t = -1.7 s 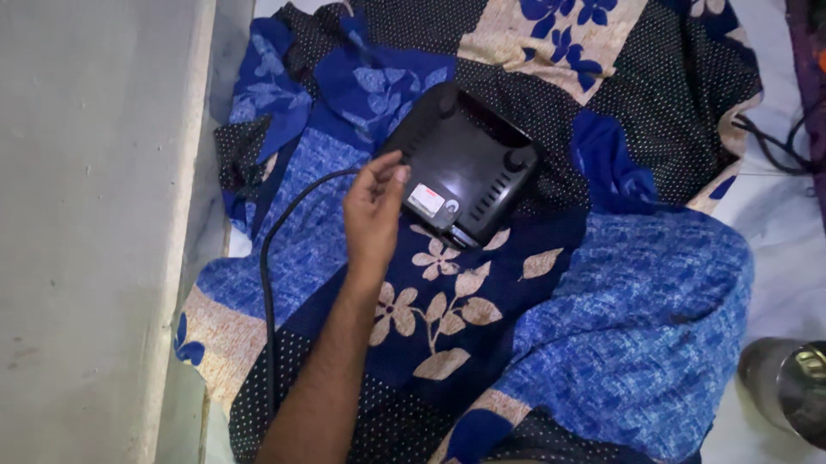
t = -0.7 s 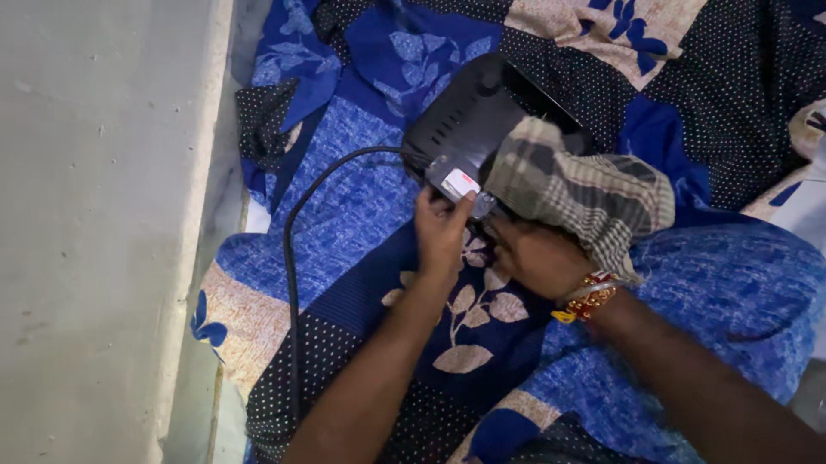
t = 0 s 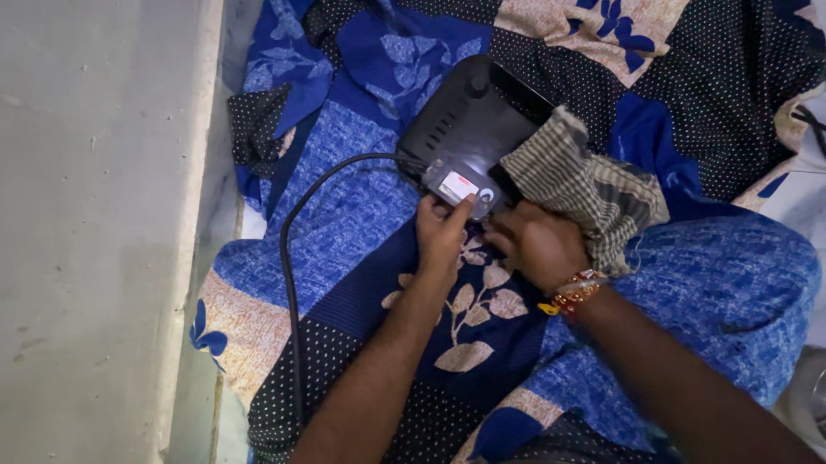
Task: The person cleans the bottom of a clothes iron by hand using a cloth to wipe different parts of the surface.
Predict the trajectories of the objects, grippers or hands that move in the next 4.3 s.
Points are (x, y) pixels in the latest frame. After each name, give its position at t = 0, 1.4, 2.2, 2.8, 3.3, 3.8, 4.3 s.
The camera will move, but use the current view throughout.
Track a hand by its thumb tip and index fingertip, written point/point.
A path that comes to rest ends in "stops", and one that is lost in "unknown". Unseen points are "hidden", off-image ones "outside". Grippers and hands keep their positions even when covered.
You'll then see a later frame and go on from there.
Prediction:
checked grey-beige cleaning cloth: (583, 183) (592, 165) (594, 166) (585, 162) (589, 162) stops
right hand: (492, 237)/(494, 224) (514, 244)/(509, 228) (509, 225)/(516, 219) (512, 234)/(513, 228) (518, 235)/(513, 221) (541, 241)/(514, 225) (530, 243)/(498, 221)

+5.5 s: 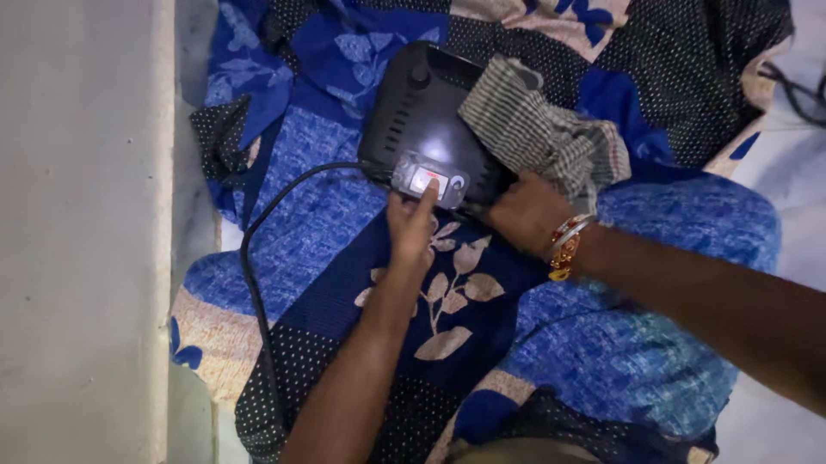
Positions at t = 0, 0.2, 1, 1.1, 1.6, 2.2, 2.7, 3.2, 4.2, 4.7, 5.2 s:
black and silver corded electric appliance (iron): (436, 129) (435, 130) (434, 127) (433, 126) (439, 127) (445, 125) (447, 128) (417, 186) (438, 182) (456, 181) (466, 178)
checked grey-beige cleaning cloth: (542, 134) (560, 136) (539, 120) (534, 112) (542, 98) (574, 83) (573, 78) (543, 100) (514, 128) (490, 127) (466, 113)
left hand: (436, 183)/(421, 172) (434, 184)/(421, 178) (403, 182)/(423, 192) (392, 185)/(417, 195) (379, 187)/(378, 181) (377, 166)/(410, 170) (410, 173)/(406, 164) (361, 148)/(358, 129) (389, 127)/(379, 95) (382, 112)/(391, 92) (407, 100)/(402, 86)
right hand: (502, 223)/(490, 217) (548, 232)/(531, 229) (466, 176)/(462, 154) (479, 154)/(475, 136) (539, 102)/(543, 81) (526, 73)/(526, 58) (521, 70)/(520, 56) (533, 48)/(529, 20) (508, 183)/(499, 139) (486, 76)/(489, 61) (441, 102)/(436, 82)

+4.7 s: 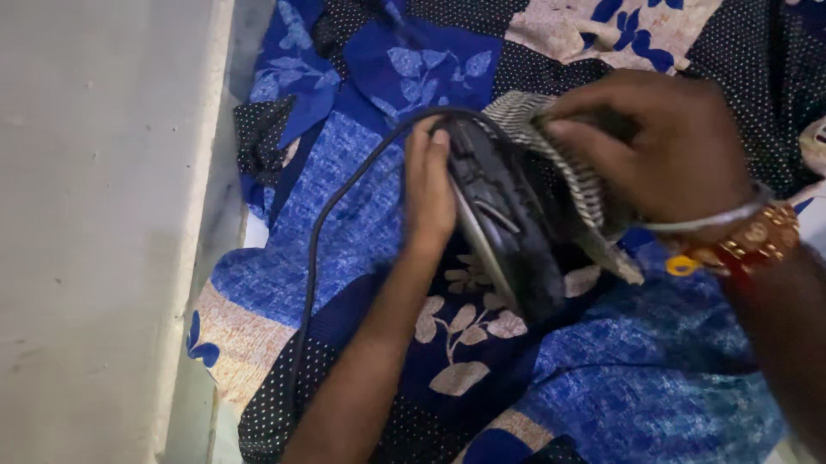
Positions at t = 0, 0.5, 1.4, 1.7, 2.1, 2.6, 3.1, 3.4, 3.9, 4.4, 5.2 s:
black and silver corded electric appliance (iron): (503, 217) (517, 216) (520, 221) (516, 222) (512, 222) (512, 229) (520, 226) (525, 223) (524, 228) (517, 221) (508, 222)
checked grey-beige cleaning cloth: (561, 174) (532, 153) (507, 109) (515, 149) (495, 145) (514, 135) (521, 127) (534, 127) (525, 120) (530, 125) (502, 104)
left hand: (437, 137)/(447, 116) (466, 128)/(460, 111) (471, 128)/(468, 112) (465, 128)/(465, 113) (462, 126)/(464, 114) (463, 127)/(465, 114) (471, 128)/(474, 112) (472, 125)/(474, 111) (474, 126)/(475, 112) (470, 126)/(470, 111) (461, 120)/(463, 106)
right hand: (566, 121)/(572, 105) (507, 138)/(504, 115) (507, 139)/(509, 130) (496, 129)/(495, 117) (477, 145)/(481, 130) (488, 144)/(500, 138) (506, 134)/(517, 126) (523, 136)/(530, 126) (504, 129)/(517, 119) (509, 132)/(524, 126) (498, 183)/(494, 148)

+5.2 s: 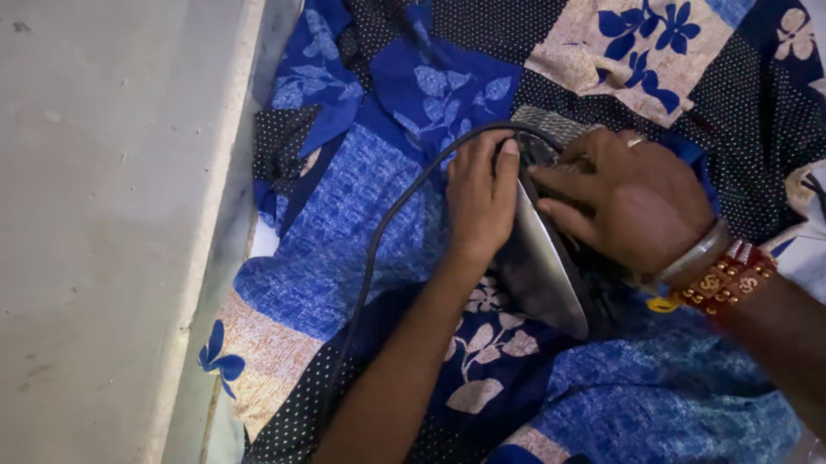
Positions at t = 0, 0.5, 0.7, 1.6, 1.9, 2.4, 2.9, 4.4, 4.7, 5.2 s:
black and silver corded electric appliance (iron): (549, 247) (549, 242) (551, 240) (567, 242) (565, 243) stops
checked grey-beige cleaning cloth: (555, 135) (537, 127) (536, 126) (618, 189) (609, 172) (597, 172) (564, 133) (566, 134) (673, 192) (590, 143)
left hand: (510, 147)/(508, 133) (508, 145)/(506, 134) (507, 145)/(505, 132) (552, 176)/(510, 138) (545, 173)/(511, 135) (534, 164)/(506, 137) stops
right hand: (545, 210)/(542, 176) (532, 164)/(527, 154) (532, 163)/(529, 155) (536, 132)/(544, 127) (565, 120)/(565, 114) (590, 190)/(589, 176) (556, 192)/(572, 171) (580, 186)/(577, 177) (726, 132)/(697, 143) (590, 252)/(574, 213)

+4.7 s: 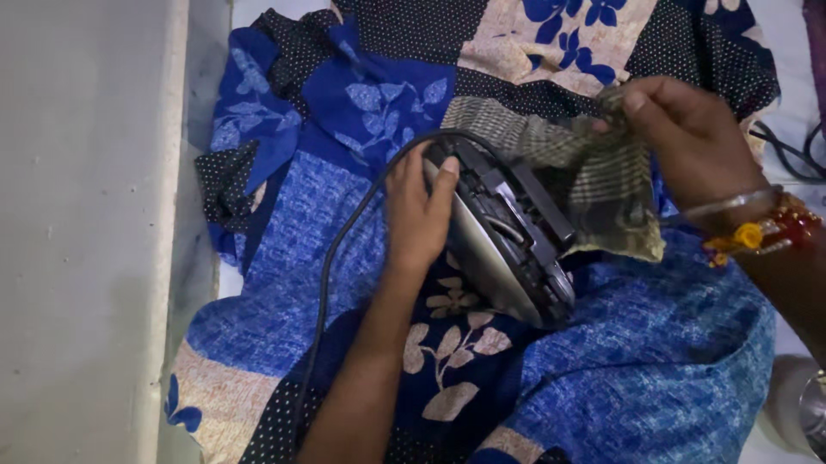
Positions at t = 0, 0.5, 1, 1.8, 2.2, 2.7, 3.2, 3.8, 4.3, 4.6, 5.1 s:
checked grey-beige cleaning cloth: (587, 168) (501, 132) (509, 159) (497, 145) (495, 150) (508, 157) (506, 157) (615, 207) (542, 165) (544, 159) (535, 140)
left hand: (453, 164)/(431, 140) (455, 160)/(433, 134) (460, 159)/(435, 136) (456, 161)/(434, 140) (451, 163)/(431, 139) (450, 157)/(425, 134) (459, 158)/(433, 135) (460, 157)/(433, 136) (463, 155)/(435, 133) stops
right hand: (621, 102)/(600, 116) (521, 238)/(501, 203) (527, 247)/(502, 200) (509, 240)/(499, 203) (495, 240)/(485, 199) (501, 254)/(503, 206) (509, 248)/(512, 208) (711, 171)/(698, 167) (522, 207)/(526, 192) (533, 234)/(529, 206) (534, 197)/(534, 188)

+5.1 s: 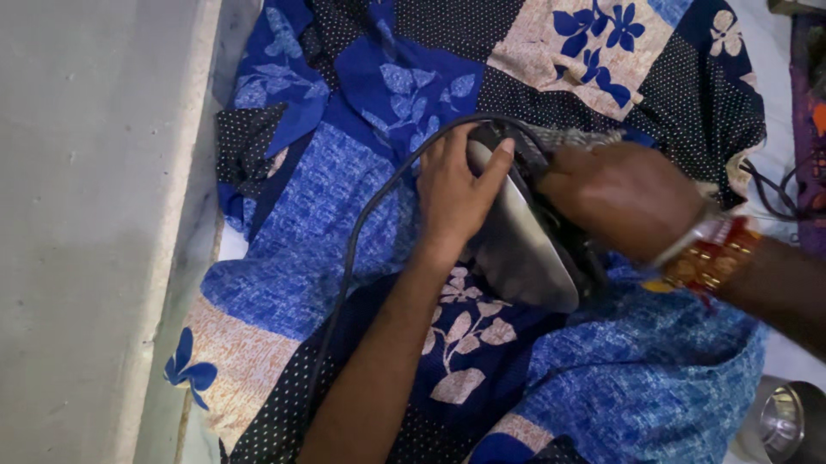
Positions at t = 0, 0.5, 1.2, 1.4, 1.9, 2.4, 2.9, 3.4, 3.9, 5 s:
checked grey-beige cleaning cloth: (574, 142) (576, 136) (574, 138) (565, 122) (625, 186) (625, 217) (594, 180) (597, 171) (593, 171) (610, 183)
left hand: (508, 146)/(479, 121) (514, 144)/(482, 118) (510, 142)/(475, 120) (511, 142)/(477, 118) (513, 141)/(481, 117) (510, 142)/(477, 118) (508, 142)/(475, 119) (504, 147)/(476, 122) (501, 146)/(476, 121) (484, 145)/(466, 125)
right hand: (565, 196)/(566, 188) (577, 214)/(572, 195) (565, 194)/(561, 184) (546, 180)/(549, 174) (613, 176)/(597, 159) (643, 228)/(646, 200) (580, 224)/(581, 212) (608, 242)/(602, 227) (594, 289)/(568, 238) (610, 298)/(553, 233)

